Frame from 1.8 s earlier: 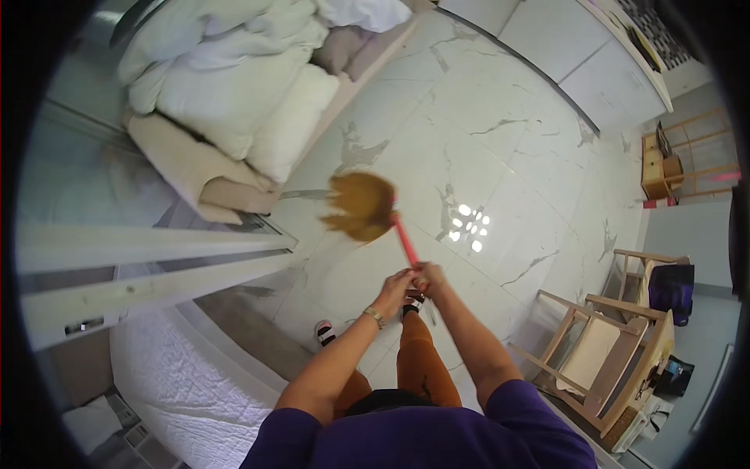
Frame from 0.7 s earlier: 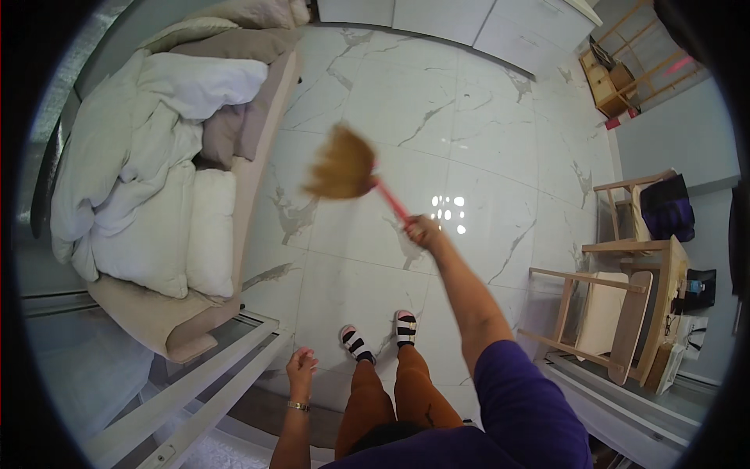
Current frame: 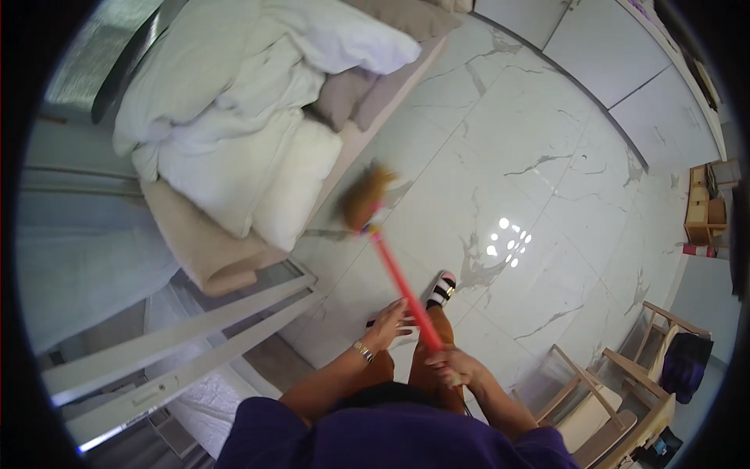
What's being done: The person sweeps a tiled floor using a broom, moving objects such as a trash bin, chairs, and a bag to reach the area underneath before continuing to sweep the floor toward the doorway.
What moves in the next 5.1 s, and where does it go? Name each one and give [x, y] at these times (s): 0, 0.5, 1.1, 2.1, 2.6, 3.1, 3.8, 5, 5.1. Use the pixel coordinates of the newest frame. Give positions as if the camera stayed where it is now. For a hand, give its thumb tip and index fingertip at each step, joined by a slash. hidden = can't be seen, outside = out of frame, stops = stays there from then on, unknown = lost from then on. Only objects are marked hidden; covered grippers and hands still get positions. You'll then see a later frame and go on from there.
straw broom with red handle: [379, 240] [424, 159] [386, 183] [398, 149] [343, 171] [402, 156] [505, 138] [618, 166] [615, 132]
left hand: [405, 303]/[414, 309] [439, 212]/[441, 212] [362, 175]/[364, 153] [339, 158]/[342, 141] [339, 151]/[344, 137] [336, 150]/[341, 139] [344, 156]/[346, 138] [496, 163]/[497, 151] [518, 142]/[518, 130]
right hand: [429, 361]/[423, 354] [437, 233]/[437, 235] [451, 267]/[456, 272] [468, 199]/[469, 191] [355, 171]/[350, 169] [360, 129]/[359, 124] [528, 209]/[534, 206] [626, 233]/[625, 225] [636, 215]/[635, 200]

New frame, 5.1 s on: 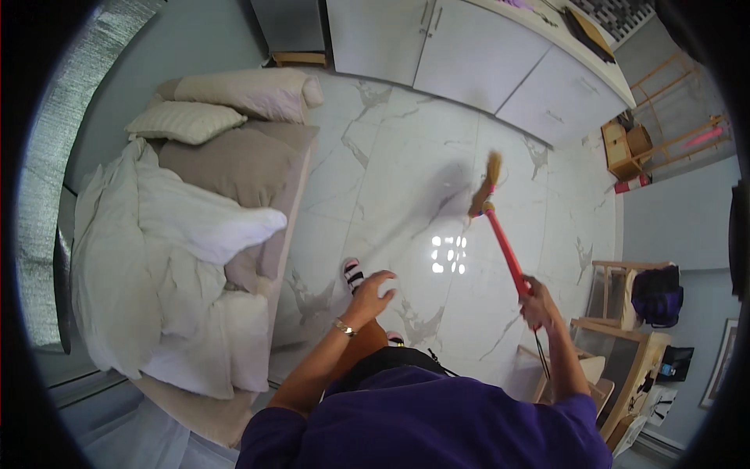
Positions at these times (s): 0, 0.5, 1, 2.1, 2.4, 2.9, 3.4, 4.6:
straw broom with red handle: [491, 218] [345, 157] [413, 81] [394, 76] [372, 36] [290, 33] [293, 63] [387, 64]
small black trash bin: hidden [243, 94] [243, 94] [243, 94] [243, 94] [243, 94] [236, 100] [268, 77]
left hand: [394, 292]/[391, 278] [379, 191]/[382, 197] [456, 110]/[459, 119] [303, 65]/[302, 73] [280, 64]/[281, 72] [246, 97]/[252, 103] [246, 105]/[246, 109] [279, 90]/[281, 91]
right hand: [521, 300]/[522, 276] [377, 204]/[377, 193] [456, 107]/[455, 104] [410, 80]/[414, 81] [417, 17]/[416, 24] outside/[334, 1] outside [420, 57]/[422, 59]

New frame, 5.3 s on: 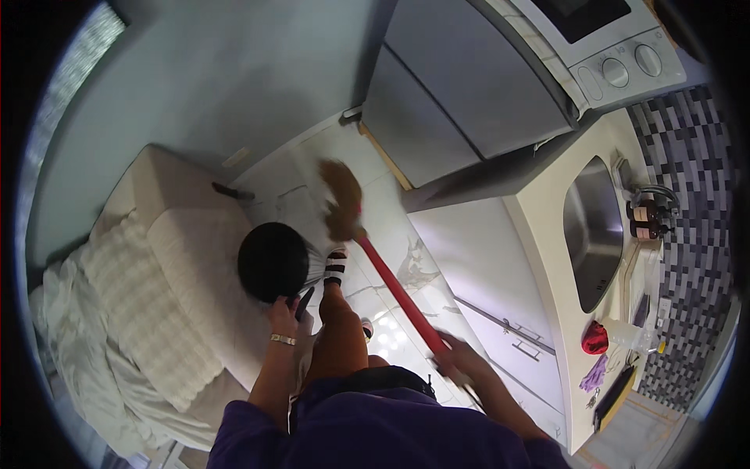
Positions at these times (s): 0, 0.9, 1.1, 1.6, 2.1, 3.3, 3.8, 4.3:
straw broom with red handle: [366, 244] [446, 254] [495, 212] [480, 174] [421, 246] [369, 164] [450, 372] [454, 368]
small black trash bin: [278, 263] [294, 209] [289, 214] [284, 224] [299, 214] [267, 189] [274, 184] [274, 184]
left hand: [285, 297]/[285, 295] [275, 235]/[280, 236] [268, 236]/[272, 237] [267, 256]/[269, 252] [272, 248]/[272, 246] [267, 209]/[269, 210] [286, 227]/[287, 234] [322, 251]/[312, 238]
right hand: [433, 358]/[432, 331] [456, 344]/[452, 347] [461, 267]/[451, 264] [435, 204]/[442, 203] [409, 291]/[403, 293] [397, 250]/[394, 251] [466, 378]/[465, 380] [468, 387]/[464, 387]

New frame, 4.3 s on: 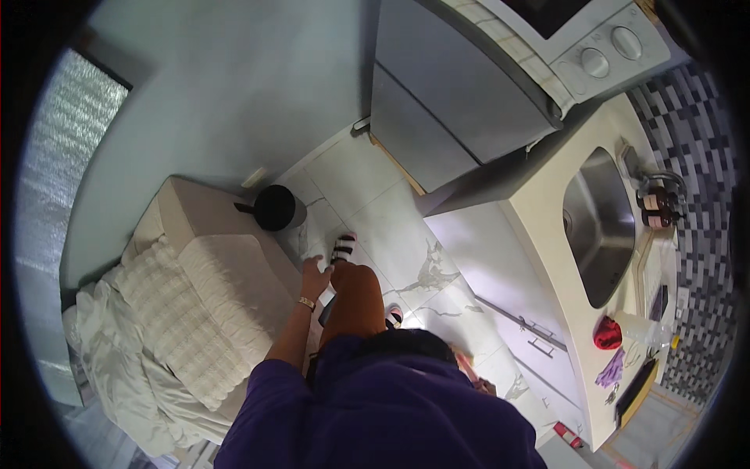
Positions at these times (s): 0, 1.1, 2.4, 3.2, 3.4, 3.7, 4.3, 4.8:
straw broom with red handle: [465, 366] [462, 298] [483, 376] [380, 208] [371, 198] [365, 188] [360, 197] [348, 150]
white and gray long-handled floor squeegee: [361, 125] [361, 125] [361, 125] [361, 125] [361, 125] [447, 41] [430, 60] [284, 164]
left hand: [330, 267]/[320, 256] [278, 88]/[288, 74] [337, 174]/[346, 161] [373, 47]/[371, 41] [406, 39]/[407, 35] [438, 36]/[441, 33] [403, 53]/[404, 51] [281, 116]/[279, 117]
right hand: [479, 383]/[476, 383] [458, 338]/[454, 342] [437, 395]/[436, 394] [378, 295]/[388, 294] [369, 268]/[379, 270] [360, 250]/[364, 255] [349, 252]/[354, 256] [384, 247]/[395, 231]

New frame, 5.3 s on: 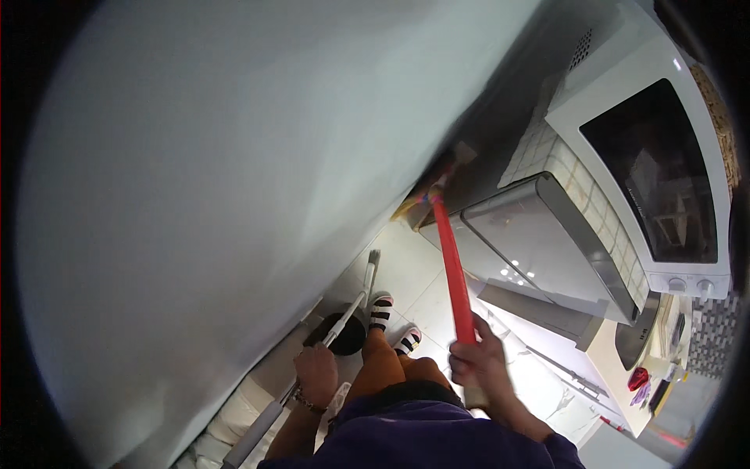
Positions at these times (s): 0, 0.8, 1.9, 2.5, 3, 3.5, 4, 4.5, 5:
straw broom with red handle: [439, 209] [408, 243] [534, 426] [507, 376] [459, 321] [505, 402] [557, 443] [508, 389] [560, 435]
white and gray long-handled floor squeegee: [322, 348] [321, 335] [425, 273] hidden hidden hidden hidden hidden hidden
left hand: [326, 354]/[323, 355] [311, 355]/[306, 342] [391, 228]/[384, 228] [444, 124]/[441, 121] [435, 144]/[441, 139] [379, 312]/[383, 302] [575, 388]/[580, 389] [607, 397]/[615, 405] [607, 395]/[616, 400]
right hand: [455, 348]/[467, 315] [407, 280]/[404, 289] [522, 445]/[520, 448] [483, 460]/[482, 451] [443, 343]/[440, 345] [491, 423]/[490, 424] [520, 455]/[517, 458] [483, 416]/[480, 414] [545, 444]/[545, 445]

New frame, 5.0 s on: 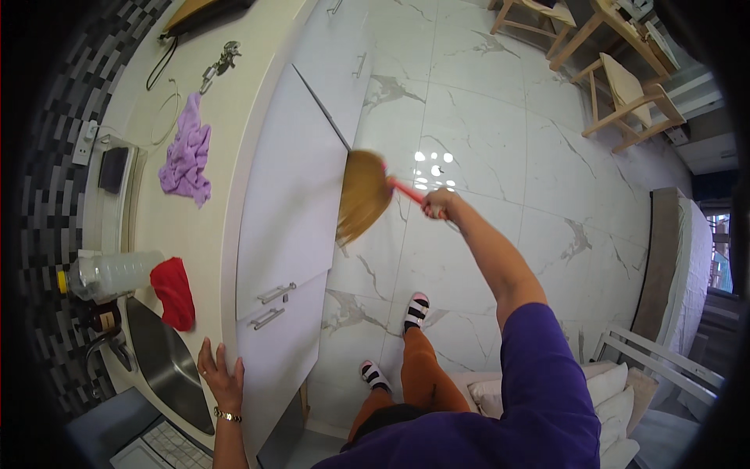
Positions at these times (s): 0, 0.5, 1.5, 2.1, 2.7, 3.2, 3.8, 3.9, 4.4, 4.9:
straw broom with red handle: [394, 183] [406, 133] [453, 39] [410, 234] [433, 13] [480, 62] [521, 289] [515, 243] [493, 32] [554, 106]
left hand: [236, 363]/[221, 346] [245, 362]/[230, 353] [386, 344]/[382, 332] [362, 299]/[358, 287] [367, 214]/[362, 206] [431, 33]/[433, 27] unknown
right hand: [422, 207]/[424, 208] [458, 232]/[452, 219] [471, 70]/[473, 72] [472, 247]/[466, 246] [437, 29]/[436, 29] [550, 168]/[553, 158] [497, 321]/[497, 323] [500, 261]/[502, 262] [475, 42]/[474, 40] [541, 167]/[554, 167]

